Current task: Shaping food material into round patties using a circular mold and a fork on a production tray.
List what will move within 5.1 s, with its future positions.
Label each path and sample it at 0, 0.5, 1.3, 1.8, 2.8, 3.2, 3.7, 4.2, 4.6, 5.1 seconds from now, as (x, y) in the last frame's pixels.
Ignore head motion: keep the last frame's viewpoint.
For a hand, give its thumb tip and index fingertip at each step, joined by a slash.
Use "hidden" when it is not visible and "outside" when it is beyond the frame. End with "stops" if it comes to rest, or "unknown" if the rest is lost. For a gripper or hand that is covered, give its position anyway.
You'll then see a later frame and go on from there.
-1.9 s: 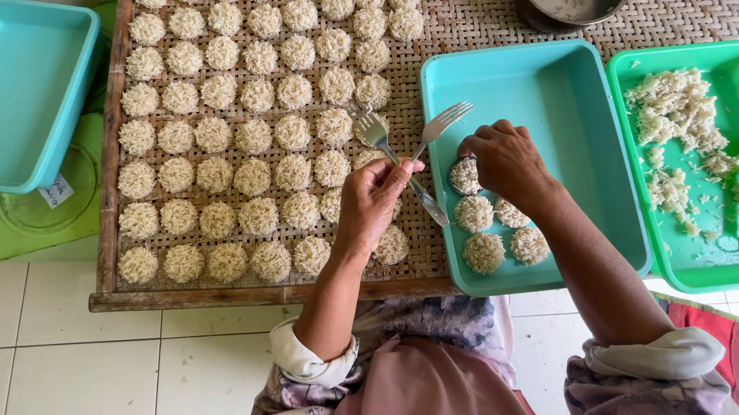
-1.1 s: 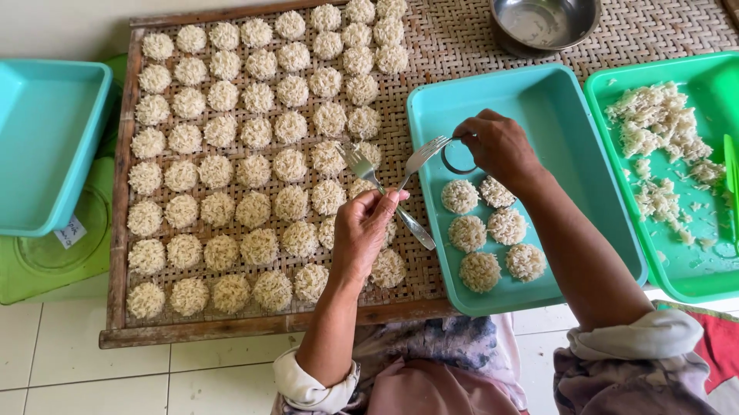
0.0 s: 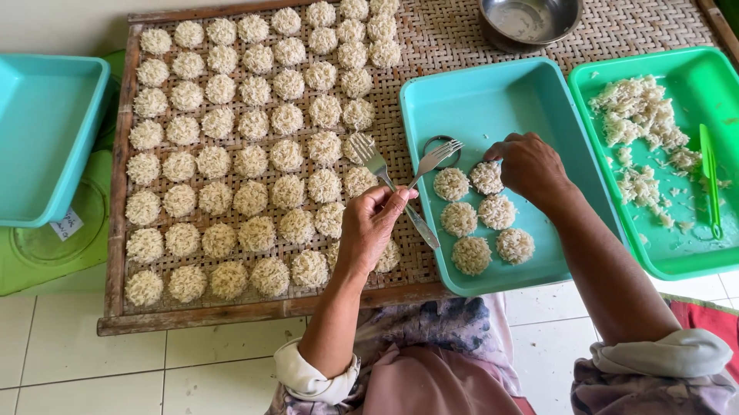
metal fork: (394, 189) (393, 191) (389, 194) (394, 192) (395, 192) (428, 194) (476, 216) (441, 199) (435, 201) (438, 205)
metal fork: (413, 181) (412, 185) (409, 184) (414, 185) (413, 187) (446, 188) (494, 210) (456, 192) (454, 193) (454, 199)
metal ring mold: (487, 176) (489, 177) (479, 147) (485, 139) stops
left hand: (404, 196)/(410, 199) (403, 200)/(409, 201) (399, 200)/(405, 203) (406, 199)/(410, 199) (409, 197)/(408, 196) (440, 202)/(431, 218) (485, 223)/(476, 237) (451, 207)/(445, 218) (448, 209)/(440, 219) (449, 211)/(441, 225)
right hand: (509, 166)/(490, 161) (501, 165)/(495, 157) (500, 133)/(488, 125) (509, 137)/(496, 132) (533, 36)/(504, 14) (626, 292)/(615, 281) (708, 231)/(704, 218) (593, 110)/(602, 81) (603, 112)/(609, 95) (651, 132)/(649, 110)

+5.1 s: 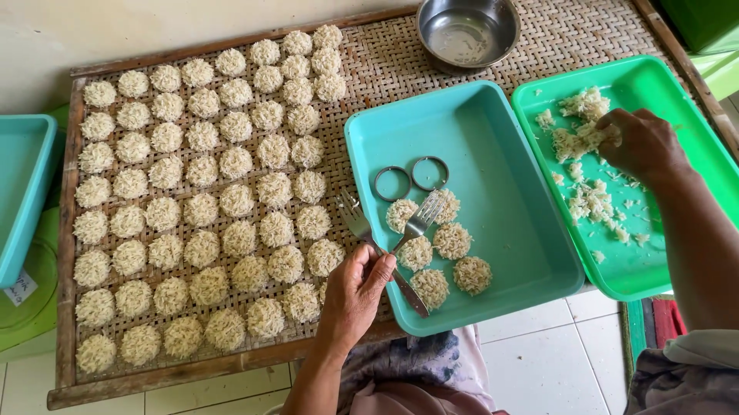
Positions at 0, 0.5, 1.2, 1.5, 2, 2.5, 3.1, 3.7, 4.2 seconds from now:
metal fork: (381, 254) (365, 248) (363, 256) (363, 258) (366, 259) (367, 259) (362, 254) (334, 253) (327, 251)
metal fork: (397, 246) (382, 239) (381, 246) (381, 247) (384, 249) (385, 250) (379, 245) (348, 240) (344, 235)
clump of sticky rice: hidden hidden hidden hidden hidden (625, 159) (644, 162) (437, 167) (394, 174)
left hand: (391, 261)/(387, 274) (375, 257)/(375, 270) (375, 265)/(371, 277) (376, 266)/(373, 277) (378, 266)/(374, 279) (378, 266)/(373, 281) (374, 262)/(369, 276) (341, 256)/(345, 268) (335, 257)/(340, 269)
right hand: (605, 149)/(601, 127) (646, 149)/(647, 137) (659, 170)/(639, 155) (662, 181)/(638, 143) (651, 156)/(633, 135) (617, 168)/(637, 149) (651, 162)/(656, 150) (458, 167)/(434, 147) (417, 166)/(396, 152)

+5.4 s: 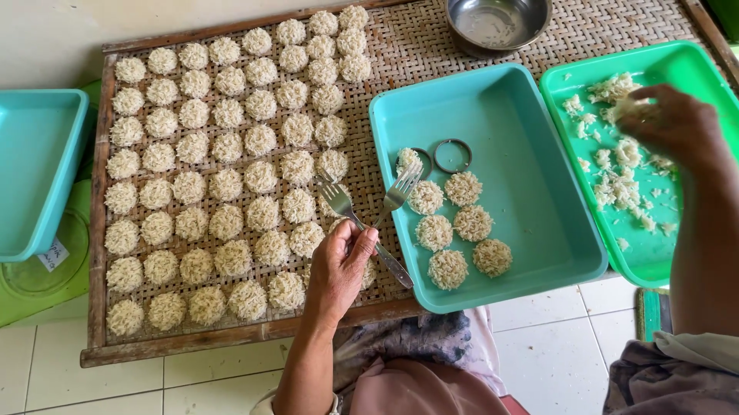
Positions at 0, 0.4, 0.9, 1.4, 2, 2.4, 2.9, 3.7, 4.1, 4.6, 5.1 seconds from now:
metal fork: (364, 229) (366, 233) (363, 232) (341, 234) (345, 234) (346, 237) (359, 220) (548, 134) (551, 149) (521, 148) (509, 155)
metal fork: (380, 218) (383, 222) (379, 222) (358, 221) (361, 220) (362, 221) (374, 209) (406, 166) (422, 168) (416, 168) (423, 164)
clump of sticky rice: (625, 112) (636, 147) (671, 141) (457, 145) (450, 151) stops
left hand: (374, 234)/(367, 252) (376, 239)/(370, 254) (372, 239)/(368, 252) (349, 237)/(352, 252) (350, 236)/(355, 247) (351, 238)/(355, 249) (366, 223)/(368, 232) (401, 176)/(401, 160) (415, 174)/(422, 164) (407, 175)/(416, 165) (419, 167)/(426, 161)
right hand: (623, 134)/(637, 98) (641, 157)/(653, 141) (674, 141)/(675, 131) (464, 151)/(459, 129) (482, 142)/(463, 134) (478, 141)/(461, 129) (456, 145)/(453, 134) (618, 124)/(610, 123) (574, 129)/(578, 132) (528, 142)/(532, 133) (507, 160)/(501, 149)

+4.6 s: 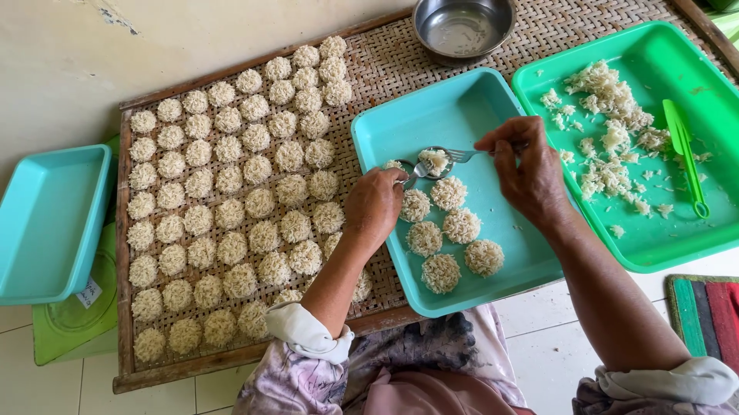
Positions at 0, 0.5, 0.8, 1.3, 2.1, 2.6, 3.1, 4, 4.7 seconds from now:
metal fork: (492, 150) (479, 159) (479, 155) (487, 156) (470, 149) (481, 151) (472, 161) (469, 150) (478, 151)
left hand: (397, 187)/(406, 177) (407, 179)/(414, 172) (409, 183)/(416, 175) (411, 182)/(417, 173) (410, 188)/(417, 181) (403, 178)/(408, 170) (411, 177)/(415, 170) (396, 179)/(403, 171) (404, 173)/(409, 168)
right hand: (499, 143)/(499, 134) (478, 164)/(471, 154) (490, 155)/(483, 156) (500, 156)/(493, 157) (481, 146)/(473, 146) (503, 147)/(495, 151) (483, 159)/(476, 163) (488, 145)/(482, 147) (491, 148)/(484, 152)

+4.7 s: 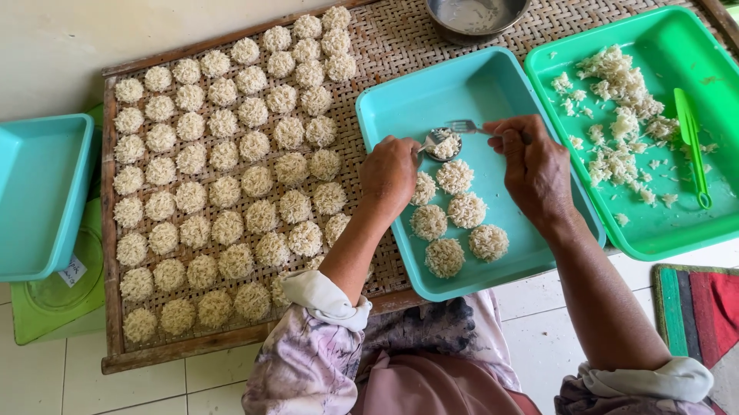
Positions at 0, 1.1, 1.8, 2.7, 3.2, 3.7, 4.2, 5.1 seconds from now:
metal fork: (493, 133) (476, 132) (507, 128) (486, 128) (479, 127) (483, 130) (481, 132) (493, 134)
metal fork: (417, 151) (406, 151) (412, 150) (409, 165) (416, 151) stops
left hand: (410, 154)/(416, 150) (400, 156)/(406, 149) (406, 154)/(411, 147) (400, 167)/(406, 159) (412, 151)/(417, 148) (407, 152)/(412, 147) (408, 151)/(415, 148) (404, 159)/(412, 154)
right hand: (508, 129)/(500, 133) (494, 127)/(486, 132) (540, 129)/(533, 132) (518, 118)/(510, 121) (499, 117)/(492, 125) (502, 124)/(495, 129) (499, 127)/(492, 131) (515, 130)/(506, 133)

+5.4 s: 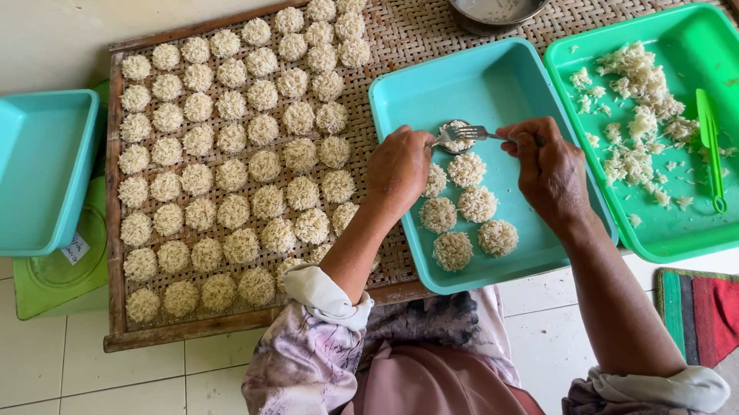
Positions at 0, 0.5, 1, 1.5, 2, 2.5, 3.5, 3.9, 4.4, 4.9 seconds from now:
metal fork: (500, 137) (517, 134) (507, 134) (505, 135) (494, 134) (504, 139) (498, 140) (503, 146) (491, 112) (491, 120)
metal fork: (428, 145) (414, 137) (416, 150) (418, 154) (420, 153) (420, 156) (423, 150) (425, 150) (403, 137) (396, 150)
left hand: (422, 147)/(429, 142) (404, 142)/(407, 136) (410, 155)/(415, 149) (409, 155)/(416, 149) (411, 155)/(416, 151) (412, 161)/(416, 154) (415, 152)/(420, 149) (416, 155)/(420, 148) (393, 149)/(396, 140) (390, 155)/(393, 150)
right hand: (523, 133)/(514, 138) (548, 127)/(544, 131) (536, 129)/(533, 130) (534, 129)/(530, 131) (524, 128)/(516, 129) (532, 131)/(525, 133) (526, 131)/(523, 135) (531, 140)/(530, 144) (521, 93)/(518, 98) (521, 97)/(518, 102)

